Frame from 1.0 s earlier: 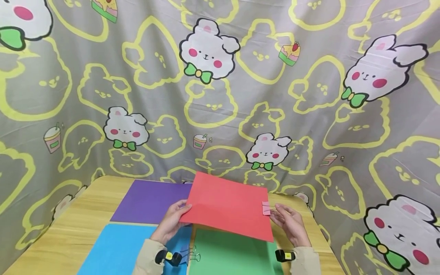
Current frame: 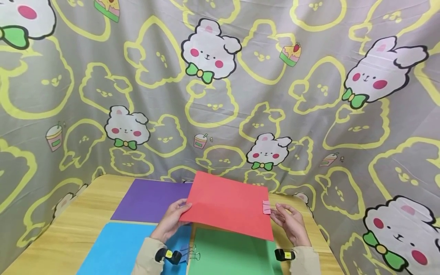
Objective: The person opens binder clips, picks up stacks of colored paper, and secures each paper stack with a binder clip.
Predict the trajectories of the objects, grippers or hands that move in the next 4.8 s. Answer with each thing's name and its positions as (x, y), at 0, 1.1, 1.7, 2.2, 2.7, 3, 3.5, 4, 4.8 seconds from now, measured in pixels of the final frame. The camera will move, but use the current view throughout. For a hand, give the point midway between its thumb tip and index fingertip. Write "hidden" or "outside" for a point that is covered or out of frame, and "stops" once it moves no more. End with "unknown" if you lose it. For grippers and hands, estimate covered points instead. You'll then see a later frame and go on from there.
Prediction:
red paper stack: (228, 205) (229, 205) (227, 205) (228, 204) (228, 201) (227, 197) (227, 198) (236, 198) (234, 205)
pink binder clip: (267, 207) (268, 207) (266, 208) (267, 207) (267, 204) (264, 198) (264, 196) (271, 195) (268, 199)
left hand: (191, 204) (191, 204) (189, 203) (190, 203) (190, 202) (191, 201) (192, 201) (194, 205) (196, 215)
right hand: (279, 207) (280, 209) (279, 210) (278, 210) (277, 204) (267, 207) (261, 207) (268, 207) (267, 210)

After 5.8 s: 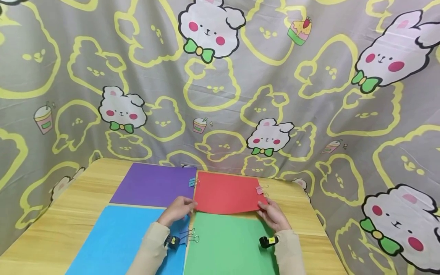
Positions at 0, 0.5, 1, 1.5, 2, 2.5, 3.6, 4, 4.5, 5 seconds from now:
red paper stack: (228, 192) (228, 192) (235, 199) stops
green paper stack: (230, 245) (230, 245) (230, 245) (230, 245) (230, 245) (230, 245) (246, 250) (246, 250) (247, 249) (250, 249)
yellow binder clip: hidden hidden hidden (289, 266) (289, 266) (289, 267) (293, 261) (293, 261) (293, 263) (293, 256)
left hand: (196, 204) (196, 202) (194, 195) (212, 213) (208, 270) (210, 266) (202, 251) (204, 248) (205, 247) (209, 248)
right hand: (260, 201) (266, 199) (273, 194) (285, 183) (285, 224) (287, 259) (290, 264) (290, 264) (298, 262) (301, 256)

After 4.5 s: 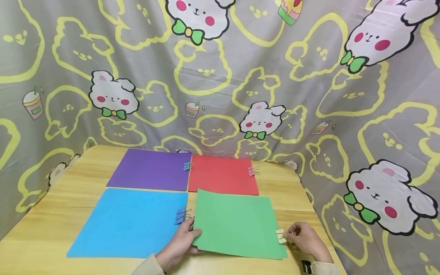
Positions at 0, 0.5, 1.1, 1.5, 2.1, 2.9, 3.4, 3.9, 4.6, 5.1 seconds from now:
green paper stack: (238, 224) (240, 224) (237, 224) (237, 224) (235, 217) (219, 186) (210, 172) (210, 172) (213, 176) (214, 177)
yellow binder clip: (281, 236) (281, 230) (280, 229) (280, 230) (282, 221) (281, 188) (275, 176) (268, 177) (262, 176) (261, 177)
left hand: (200, 225) (204, 226) (203, 227) (203, 225) (200, 218) (181, 192) (171, 179) (171, 177) (173, 179) (175, 179)
right hand: (286, 236) (289, 230) (284, 227) (283, 228) (288, 216) (288, 186) (284, 176) (276, 177) (270, 177) (269, 176)

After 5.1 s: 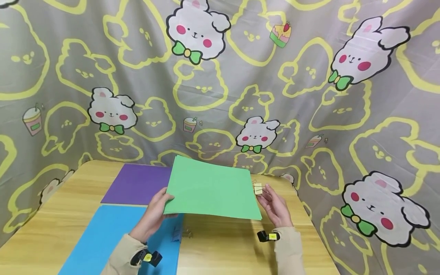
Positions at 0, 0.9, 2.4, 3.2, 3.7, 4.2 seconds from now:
right hand: (266, 188) (262, 189) (260, 187) (255, 187) (255, 189) (252, 191)

